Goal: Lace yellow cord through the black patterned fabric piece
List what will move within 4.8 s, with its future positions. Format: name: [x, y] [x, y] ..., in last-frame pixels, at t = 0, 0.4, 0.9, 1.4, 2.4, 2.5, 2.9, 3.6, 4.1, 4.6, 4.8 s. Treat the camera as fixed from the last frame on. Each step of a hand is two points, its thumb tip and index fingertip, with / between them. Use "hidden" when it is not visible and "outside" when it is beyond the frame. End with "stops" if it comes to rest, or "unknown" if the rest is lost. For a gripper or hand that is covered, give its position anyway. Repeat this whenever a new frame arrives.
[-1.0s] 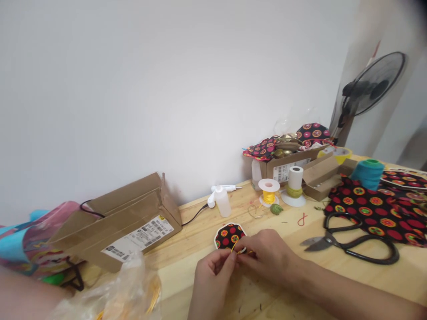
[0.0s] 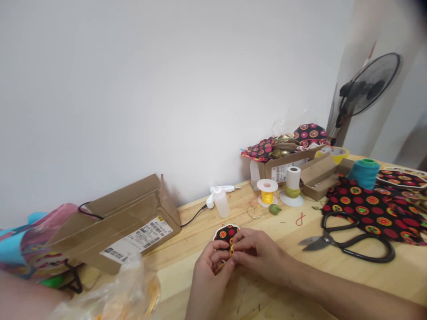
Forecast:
left hand: [239, 256]/[230, 248] [237, 257]/[229, 249] [236, 256]/[232, 248] [238, 257]/[238, 258] [237, 255]/[241, 254] [238, 256]/[242, 257] [238, 259]/[240, 256] [240, 260]/[242, 258] [237, 257]/[241, 255] [237, 259]/[243, 267] [236, 258]/[241, 264]
right hand: [235, 254]/[229, 262] [263, 225]/[265, 237] [241, 260]/[240, 251] [241, 238]/[241, 241] [236, 253]/[232, 251] [236, 252]/[233, 255] [239, 246]/[234, 249] [236, 260]/[236, 263] [240, 240]/[239, 246] [239, 248]/[236, 254] [236, 257]/[236, 262]

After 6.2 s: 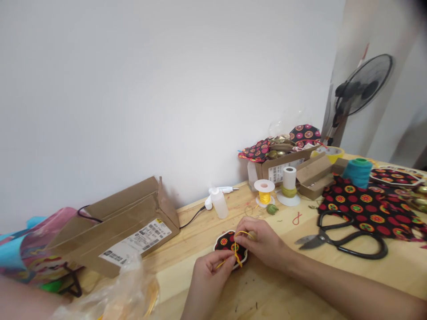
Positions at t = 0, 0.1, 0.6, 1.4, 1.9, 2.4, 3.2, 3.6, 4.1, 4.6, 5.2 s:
right hand: [237, 236]/[236, 242] [237, 237]/[236, 243] [238, 239]/[236, 245] [239, 237]/[238, 243] [235, 251]/[233, 254] [234, 247]/[235, 250] [234, 249]/[236, 251] [239, 232]/[238, 235] [240, 242]/[239, 260] [239, 254]/[222, 258] [232, 253]/[231, 253]

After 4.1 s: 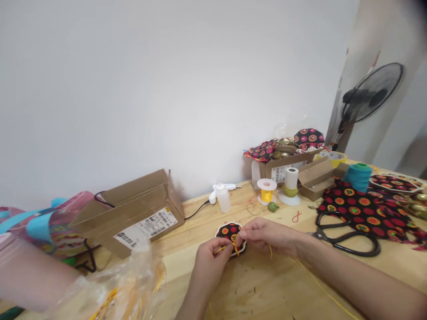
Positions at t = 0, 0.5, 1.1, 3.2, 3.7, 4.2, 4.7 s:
yellow cord: [236, 244] [235, 243] [235, 242] [236, 246] [237, 243] [236, 243] [241, 234]
right hand: [242, 231]/[241, 246] [240, 242]/[224, 245] [234, 241]/[233, 241] [236, 245]/[239, 253] [235, 244]/[240, 252] [235, 244]/[240, 254] [238, 238]/[243, 245]

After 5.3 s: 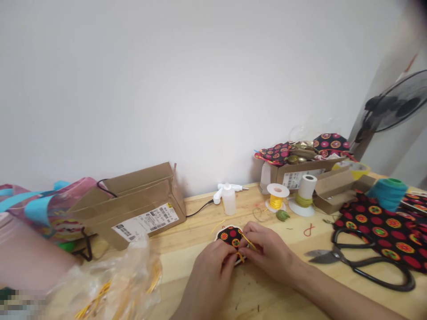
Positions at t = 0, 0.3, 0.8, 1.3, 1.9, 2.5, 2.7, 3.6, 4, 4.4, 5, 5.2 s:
yellow cord: [242, 254] [240, 256] [239, 253] [241, 256] [240, 257] [239, 258] [239, 256] [239, 256] [240, 257] [240, 257] [244, 245] [244, 244]
left hand: [233, 254]/[242, 261] [234, 255]/[239, 266] [231, 256]/[238, 265] [235, 256]/[241, 268] [234, 256]/[243, 263] [235, 257]/[244, 266] [236, 255]/[244, 261] [236, 254]/[246, 250] [236, 253]/[247, 253] [236, 254]/[245, 259] [234, 254]/[243, 259] [232, 254]/[240, 257]
right hand: [243, 248]/[243, 255] [243, 246]/[256, 253] [267, 202]/[267, 205] [239, 261]/[235, 256] [242, 250]/[240, 255] [242, 250]/[241, 257] [242, 248]/[241, 252] [242, 246]/[243, 251] [241, 246]/[242, 250] [242, 245]/[243, 250] [266, 204]/[267, 207] [268, 204]/[265, 202]

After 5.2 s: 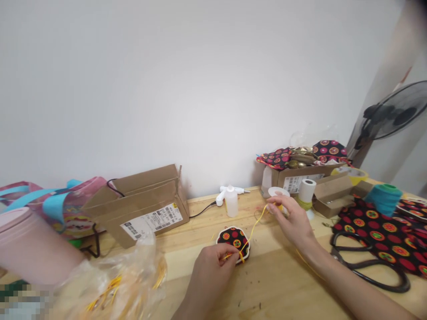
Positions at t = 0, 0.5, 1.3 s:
yellow cord: [247, 244] [242, 257] [242, 258]
right hand: [270, 206]/[267, 204] [246, 247]/[244, 254] [247, 253]/[240, 256]

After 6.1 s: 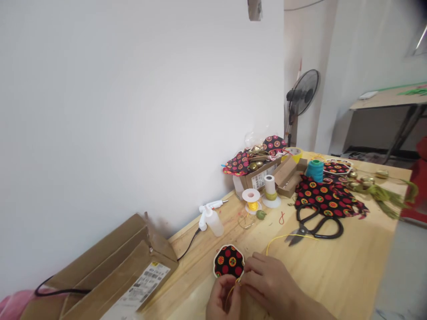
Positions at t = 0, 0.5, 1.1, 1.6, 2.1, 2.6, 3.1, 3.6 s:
yellow cord: [239, 280] [234, 283] [235, 281] [238, 281] [242, 283] [247, 284] [239, 283] [238, 278]
left hand: [242, 281]/[234, 279] [234, 281]/[225, 269] [236, 282]/[230, 270] [236, 283]/[231, 271] [240, 287]/[238, 273] [240, 287]/[237, 276] [234, 285]/[234, 274] [235, 282]/[239, 280]
right hand: [245, 278]/[244, 286] [245, 285]/[240, 292] [241, 280]/[237, 286] [241, 281]/[243, 283] [247, 283]/[246, 288] [270, 303]/[275, 303] [245, 281]/[244, 268] [239, 266]/[243, 271]

